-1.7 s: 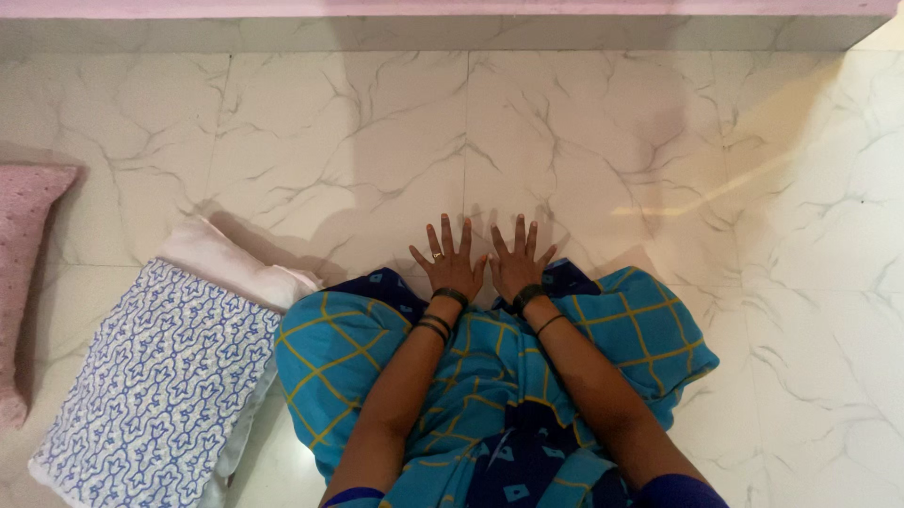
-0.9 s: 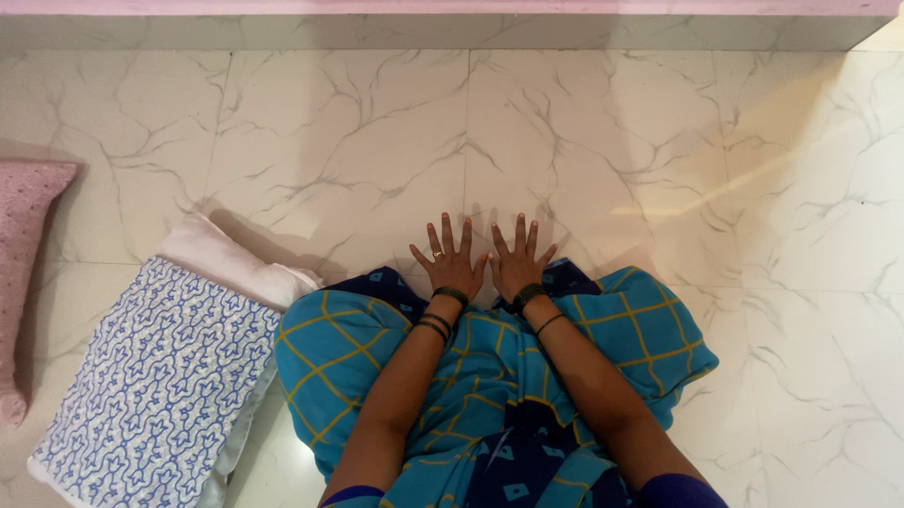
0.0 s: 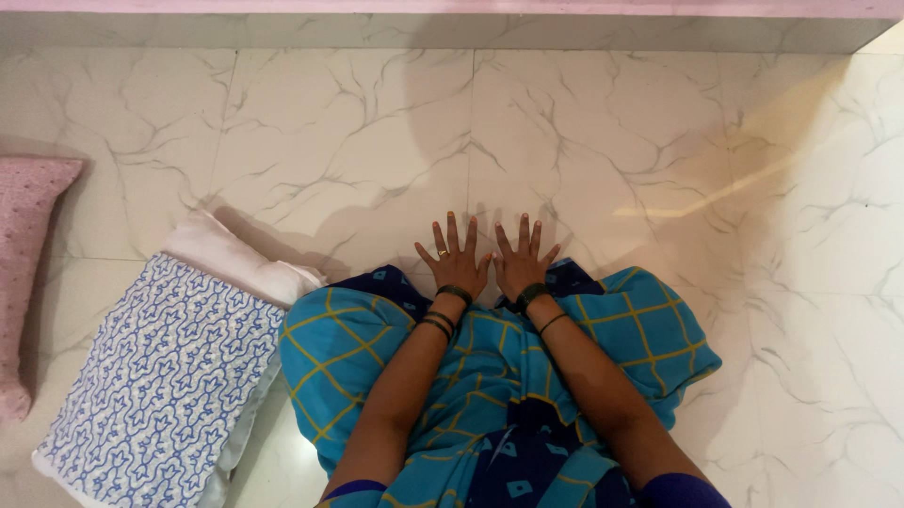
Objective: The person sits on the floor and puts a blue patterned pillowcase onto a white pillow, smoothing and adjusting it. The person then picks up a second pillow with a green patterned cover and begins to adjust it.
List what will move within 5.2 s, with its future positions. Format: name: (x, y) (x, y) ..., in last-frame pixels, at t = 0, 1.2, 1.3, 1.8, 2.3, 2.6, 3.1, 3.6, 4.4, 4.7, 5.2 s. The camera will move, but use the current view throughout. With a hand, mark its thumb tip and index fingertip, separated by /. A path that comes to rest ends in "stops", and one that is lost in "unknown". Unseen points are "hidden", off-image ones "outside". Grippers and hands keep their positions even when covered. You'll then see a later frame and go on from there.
white pillow: (179, 364) (183, 363) (183, 361) (213, 238) (447, 167) (505, 165) (509, 172) (493, 181) (486, 183) (486, 187) (493, 195)
blue patterned pillowcase: (164, 382) (174, 374) (174, 372) (216, 228) (449, 153) (513, 155) (515, 166) (498, 178) (487, 189) (486, 198) (494, 209)
left hand: (489, 256)/(472, 220) (131, 438)/(115, 493) (131, 438)/(119, 490) (144, 284)/(160, 280) (467, 241)/(444, 209) (478, 222)/(467, 230) (469, 238)/(432, 226) (447, 243)/(425, 244) (434, 262)/(405, 239) (435, 245)/(396, 216) (518, 254)/(502, 206)
right hand: (495, 255)/(497, 226) (489, 272)/(485, 242) (489, 272)/(485, 242) (490, 269)/(487, 240) (544, 229)/(538, 221) (569, 224)/(597, 210) (561, 226)/(585, 219) (541, 244)/(571, 232) (537, 256)/(565, 242) (549, 265)/(581, 243) (471, 231)/(485, 195)

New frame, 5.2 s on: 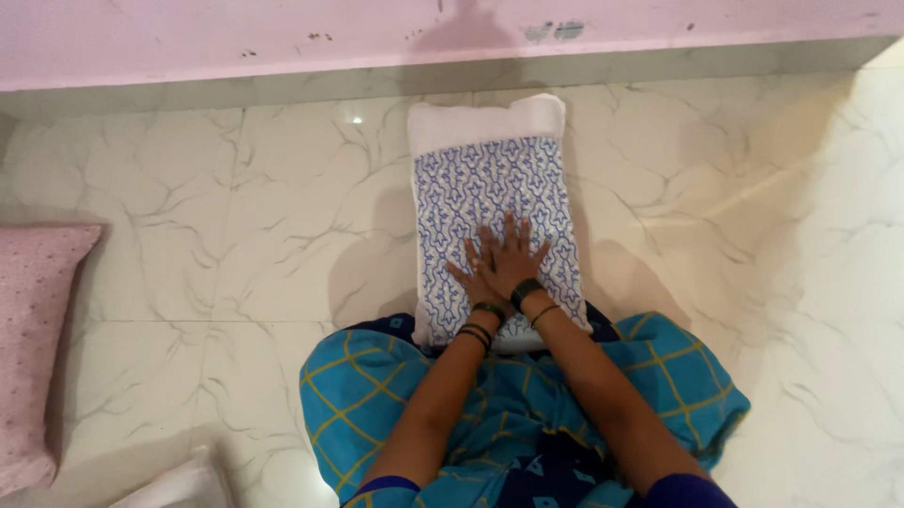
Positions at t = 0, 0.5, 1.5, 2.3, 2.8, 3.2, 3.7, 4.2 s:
white pillow: (494, 226) (494, 226) (494, 226) (492, 225) (488, 192) (485, 197) (485, 201) (484, 220)
blue patterned pillowcase: (496, 238) (496, 238) (496, 238) (492, 236) (489, 197) (488, 206) (488, 210) (487, 232)
left hand: (523, 281)/(502, 235) (541, 289)/(509, 238) (536, 290)/(505, 244) (433, 326)/(410, 289) (426, 288)/(420, 278) (414, 316)/(407, 317) (429, 278)/(423, 278) (418, 268)/(413, 268)
right hand: (474, 262)/(485, 226) (493, 166)/(515, 140) (453, 197)/(454, 164) (540, 313)/(548, 262) (558, 288)/(568, 260) (574, 304)/(590, 286) (567, 253)/(569, 255) (565, 258)/(568, 259)

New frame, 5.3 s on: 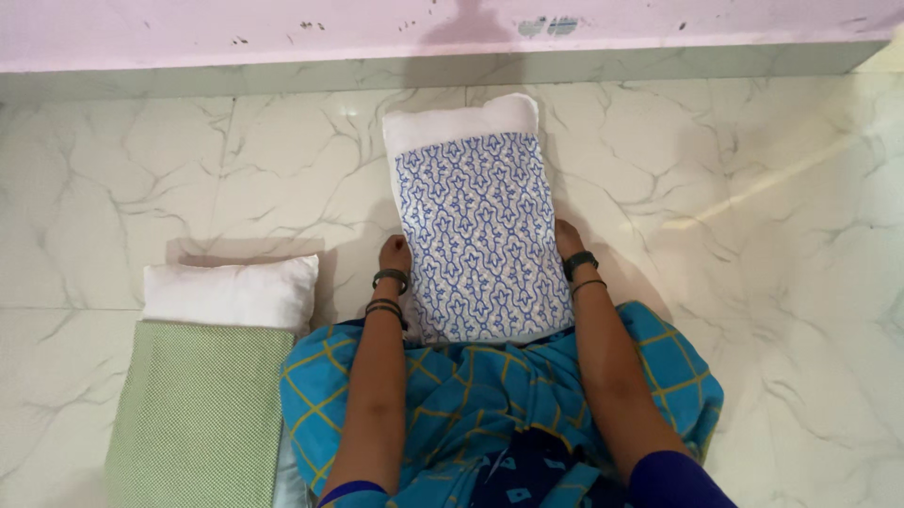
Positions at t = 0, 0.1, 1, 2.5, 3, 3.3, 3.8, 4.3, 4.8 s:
left hand: (407, 232)/(407, 232) (407, 233)/(407, 232) (397, 211)/(395, 214) (455, 286)/(439, 263) (500, 303)/(504, 277) (479, 282)/(481, 269) (471, 285)/(469, 261) stops
right hand: (548, 209)/(541, 215) (545, 216)/(539, 214) (535, 188)/(535, 190) (499, 270)/(499, 263) (500, 262)/(499, 258) (527, 254)/(524, 250) (526, 259)/(536, 240) (558, 253)/(560, 233) (534, 251)/(551, 229)

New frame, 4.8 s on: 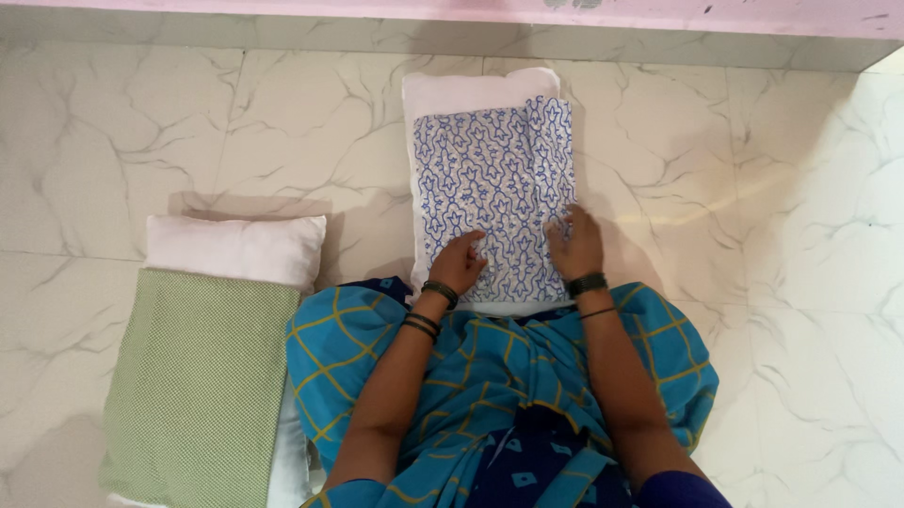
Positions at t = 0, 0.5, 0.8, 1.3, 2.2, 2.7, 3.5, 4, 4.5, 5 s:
white pillow: (490, 190) (490, 190) (490, 190) (490, 190) (490, 190) (500, 187) (501, 224) stops
blue patterned pillowcase: (496, 203) (502, 204) (502, 204) (507, 205) (499, 166) (502, 154) (504, 186) (499, 191) (509, 183) (503, 176)
left hand: (484, 262)/(482, 235) (483, 262)/(482, 235) (477, 255)/(472, 226) (439, 245)/(417, 210) (486, 242)/(491, 236) (457, 218)/(410, 203) (466, 233)/(454, 214) (453, 209)/(453, 191) (396, 200)/(402, 179) (410, 206)/(409, 196)
right hand: (549, 227)/(568, 207) (594, 229)/(600, 209) (585, 221)/(607, 211) (602, 205)/(587, 180) (592, 192)/(605, 159) (562, 203)/(575, 198) (597, 217)/(598, 212) (575, 215)/(586, 209) (631, 212)/(634, 192) (611, 220)/(608, 219)

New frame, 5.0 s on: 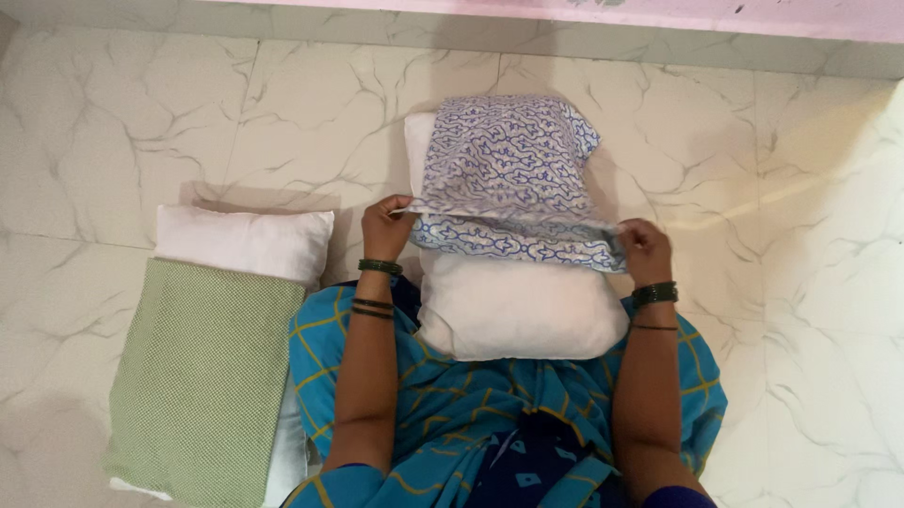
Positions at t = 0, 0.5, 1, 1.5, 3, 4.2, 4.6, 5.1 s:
blue patterned pillowcase: (513, 183) (509, 188) (524, 193) (533, 205) (535, 144) (513, 196) (491, 208) (513, 212)
left hand: (416, 212)/(415, 201) (394, 192)/(406, 189) (425, 205)/(426, 203) (471, 255)/(465, 266) (397, 166)/(399, 133) (460, 272)/(458, 243) (388, 211)/(402, 203) (421, 216)/(425, 210)
right hand: (623, 232)/(621, 230) (596, 253)/(591, 245) (636, 236)/(621, 232) (669, 228)/(654, 221) (658, 190)/(670, 178) (643, 198)/(634, 186) (570, 262)/(562, 243) (617, 227)/(599, 209)

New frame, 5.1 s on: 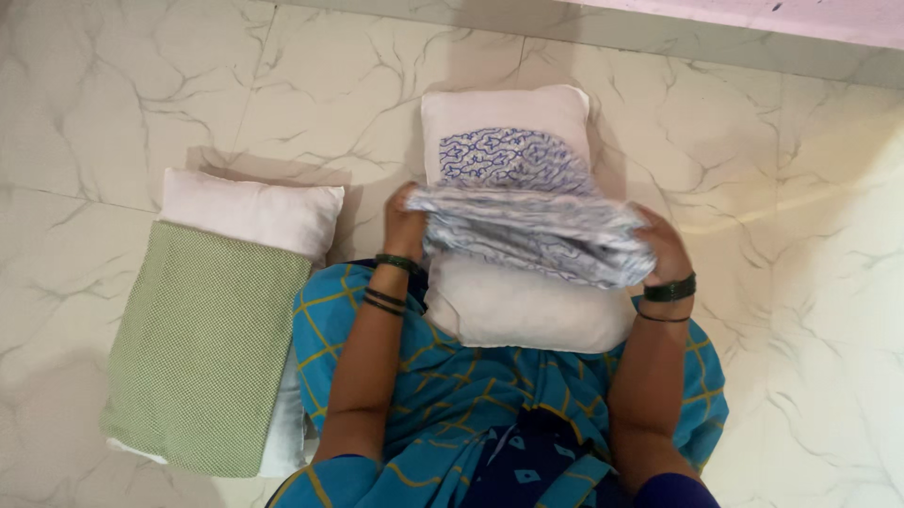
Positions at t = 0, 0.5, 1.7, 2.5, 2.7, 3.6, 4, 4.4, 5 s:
blue patterned pillowcase: (527, 207) (522, 209) (510, 205) (528, 225) (538, 237) (535, 183) (508, 202) (517, 217) (522, 222)
left hand: (432, 204)/(438, 198) (432, 204)/(439, 187) (423, 197)/(435, 204) (457, 243)/(449, 229) (475, 285)/(464, 253) (424, 221)/(412, 217) (456, 227)/(440, 198) (450, 218)/(454, 208) (452, 234)/(433, 222)
right hand: (632, 231)/(614, 211) (635, 217)/(635, 203) (590, 242)/(586, 223) (639, 218)/(631, 199) (653, 216)/(636, 204) (660, 215)/(668, 203) (589, 228)/(594, 204) (611, 217)/(595, 206) (585, 235)/(579, 218)

